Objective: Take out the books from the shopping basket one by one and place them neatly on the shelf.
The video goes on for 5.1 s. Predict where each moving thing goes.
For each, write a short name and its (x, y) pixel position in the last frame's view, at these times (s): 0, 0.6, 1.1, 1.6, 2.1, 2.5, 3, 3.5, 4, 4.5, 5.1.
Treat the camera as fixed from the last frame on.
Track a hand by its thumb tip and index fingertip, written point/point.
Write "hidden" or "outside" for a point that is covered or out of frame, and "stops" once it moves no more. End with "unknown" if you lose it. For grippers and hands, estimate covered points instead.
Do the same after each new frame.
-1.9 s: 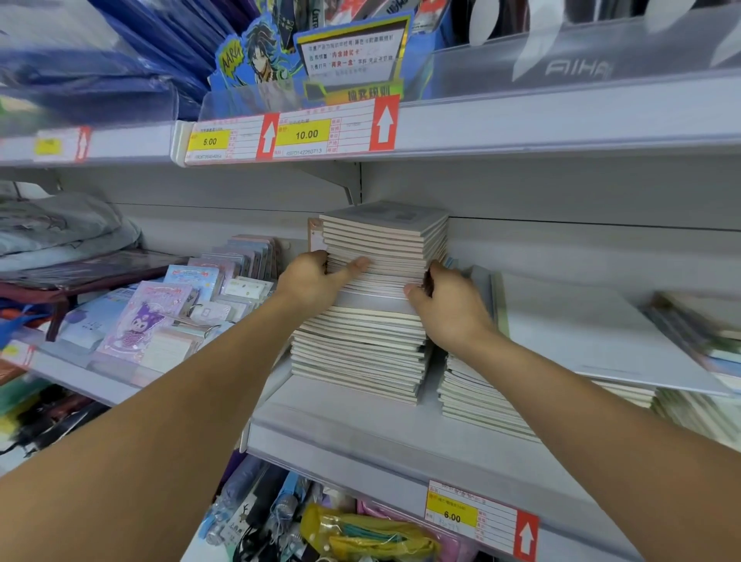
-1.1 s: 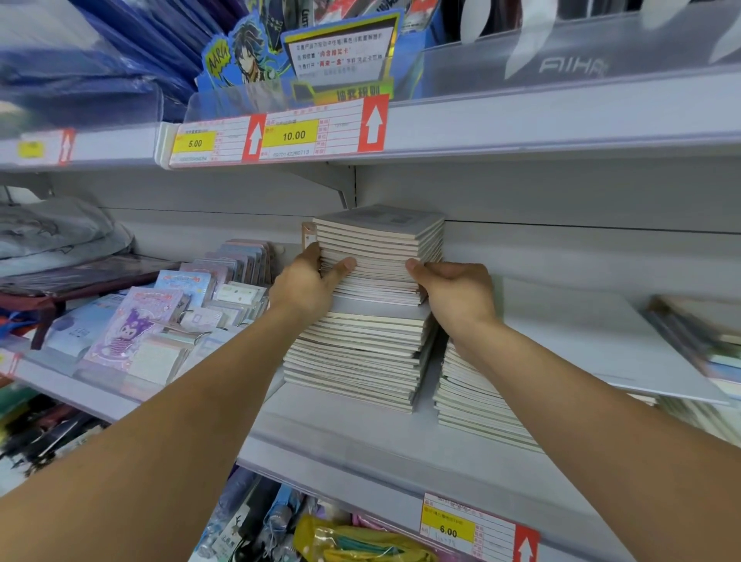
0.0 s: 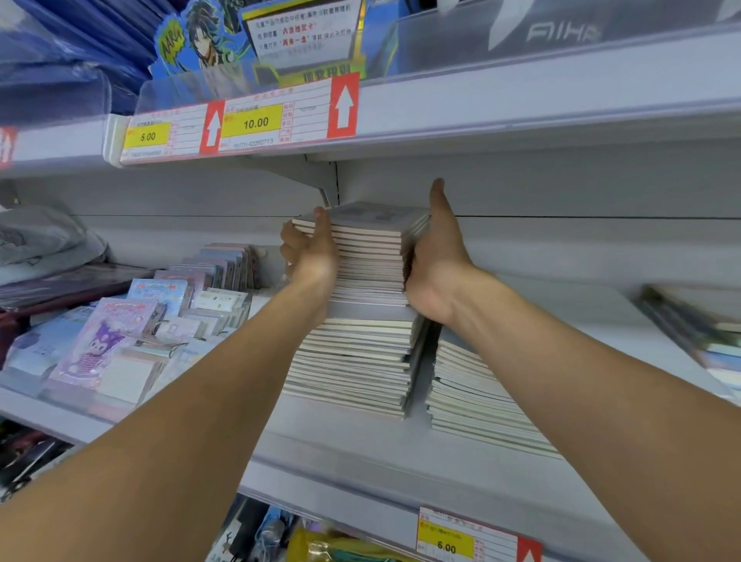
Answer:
left hand: (313, 204)/(284, 221) (352, 296)/(319, 259) (347, 292)/(317, 258) (349, 295)/(316, 253) (348, 294)/(310, 255) (345, 287)/(310, 259) (340, 287)/(311, 263) (347, 298)/(329, 265) (341, 306)/(338, 283) (344, 306)/(338, 281) (345, 299)/(319, 260)
right hand: (436, 178)/(375, 218) (378, 292)/(391, 275) (379, 300)/(396, 292) (385, 298)/(402, 291) (388, 294)/(402, 281) (383, 290)/(400, 291) (442, 281)/(437, 288) (433, 279)/(426, 283) (419, 293)/(407, 283) (426, 296)/(413, 287) (414, 311)/(400, 303)

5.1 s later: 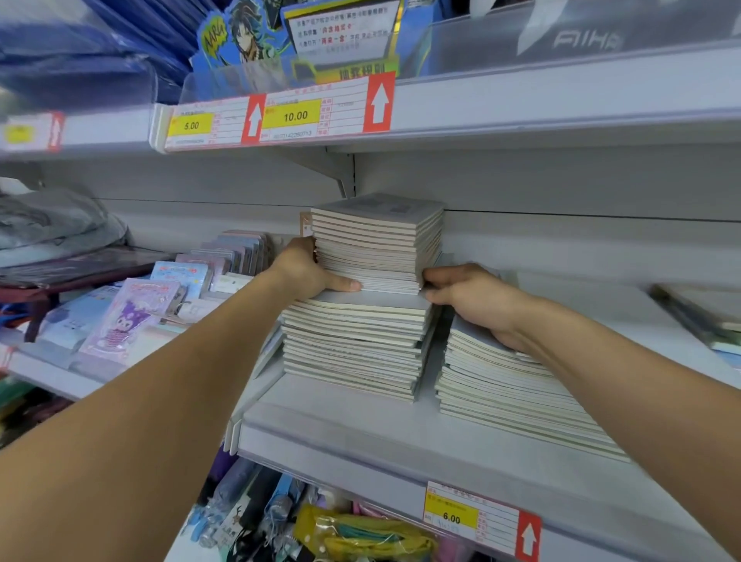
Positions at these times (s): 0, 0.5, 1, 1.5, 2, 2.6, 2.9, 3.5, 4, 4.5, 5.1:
left hand: (360, 287)/(335, 249) (368, 278)/(344, 245) (375, 282)/(335, 242) (405, 218)/(380, 185) (407, 229)/(382, 218) (379, 211)/(344, 179) (324, 197)/(312, 234) (309, 188)/(304, 220) (317, 181)/(310, 217) (311, 193)/(288, 198) (391, 229)/(375, 230)
right hand: (427, 300)/(414, 293) (443, 312)/(418, 288) (425, 297)/(406, 298) (438, 180)/(410, 230) (420, 208)/(402, 231) (419, 183)/(417, 226) (455, 164)/(405, 208) (452, 178)/(413, 228) (462, 170)/(413, 231) (414, 194)/(400, 232) (410, 215)/(424, 216)

